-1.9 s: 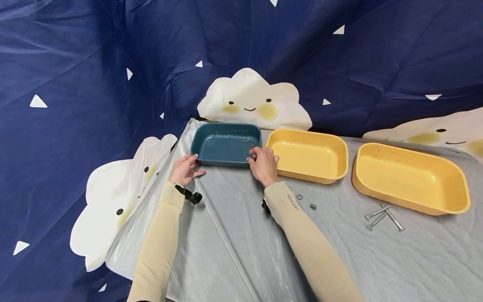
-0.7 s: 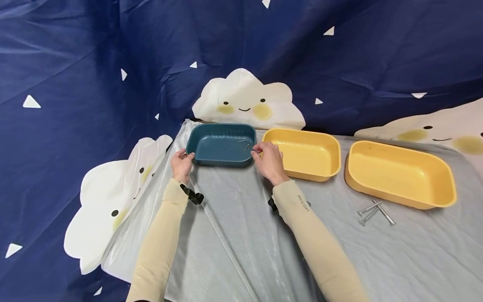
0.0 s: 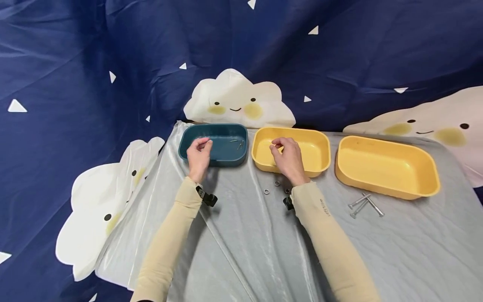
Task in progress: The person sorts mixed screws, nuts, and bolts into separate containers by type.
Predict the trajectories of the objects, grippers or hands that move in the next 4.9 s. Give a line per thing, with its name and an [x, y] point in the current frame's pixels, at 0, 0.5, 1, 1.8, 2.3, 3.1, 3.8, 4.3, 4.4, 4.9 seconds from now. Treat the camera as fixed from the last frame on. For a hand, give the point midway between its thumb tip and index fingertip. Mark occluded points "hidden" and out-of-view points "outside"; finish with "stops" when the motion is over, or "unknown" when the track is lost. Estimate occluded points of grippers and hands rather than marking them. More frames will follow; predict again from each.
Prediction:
left hand: [217, 140] [249, 150] [263, 162] stops
right hand: [277, 145] [298, 144] [315, 145] [331, 163] [319, 180] [308, 198] stops

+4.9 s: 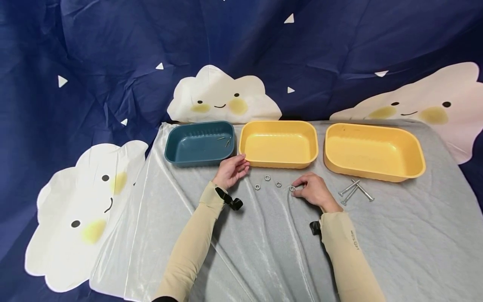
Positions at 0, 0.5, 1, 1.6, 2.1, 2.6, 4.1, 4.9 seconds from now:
silver hex nut: [292, 189] [292, 189] [292, 187] [294, 184] [296, 176] [298, 169] [300, 156] hidden
right hand: [298, 189] [299, 190] [299, 189] [300, 186] [303, 179] [304, 171] [305, 156] [304, 154]

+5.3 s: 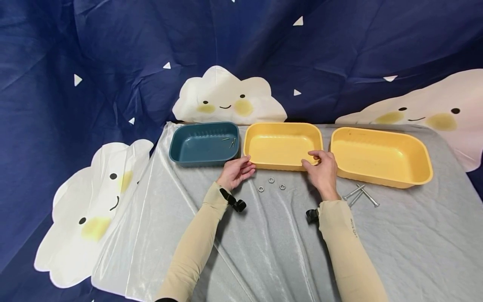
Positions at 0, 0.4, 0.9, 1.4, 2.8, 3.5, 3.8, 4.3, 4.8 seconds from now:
right hand: [312, 157] [314, 156] [315, 156] [300, 175] [289, 186] stops

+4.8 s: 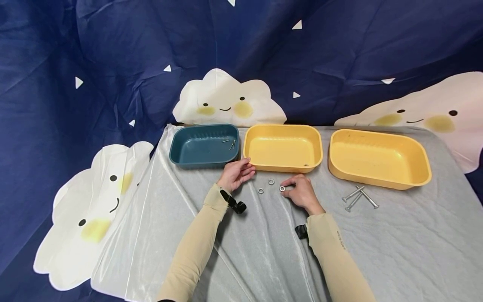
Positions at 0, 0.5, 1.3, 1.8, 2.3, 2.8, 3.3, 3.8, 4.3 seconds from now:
silver hex nut: [282, 189] [283, 188] [283, 186] [285, 180] [286, 172] [288, 164] [290, 161] [290, 161] [284, 155]
right hand: [288, 189] [288, 189] [289, 186] [290, 182] [291, 173] [293, 164] [296, 161] stops

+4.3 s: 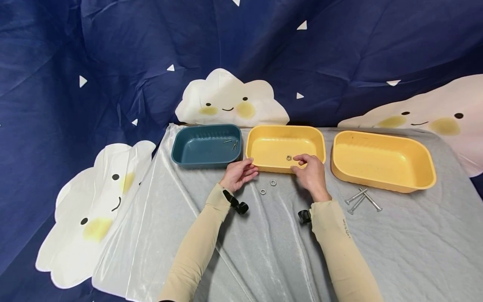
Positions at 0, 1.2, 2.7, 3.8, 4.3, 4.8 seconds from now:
right hand: [299, 162] [300, 160] [281, 177] [279, 183] stops

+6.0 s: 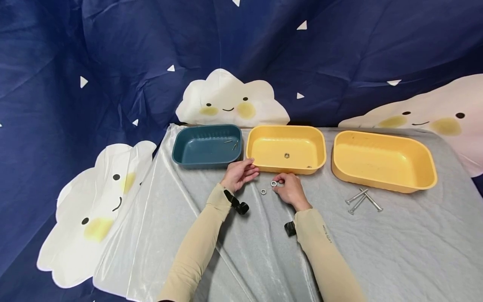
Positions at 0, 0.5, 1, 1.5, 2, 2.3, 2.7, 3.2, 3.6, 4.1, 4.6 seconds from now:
silver hex nut: [274, 184] [275, 183] [277, 181] [280, 177] [284, 171] [290, 166] [298, 163] [304, 161] [304, 160] [303, 162] hidden
right hand: [280, 184] [280, 184] [282, 182] [284, 179] [290, 172] [295, 168] [303, 164] [309, 162] stops

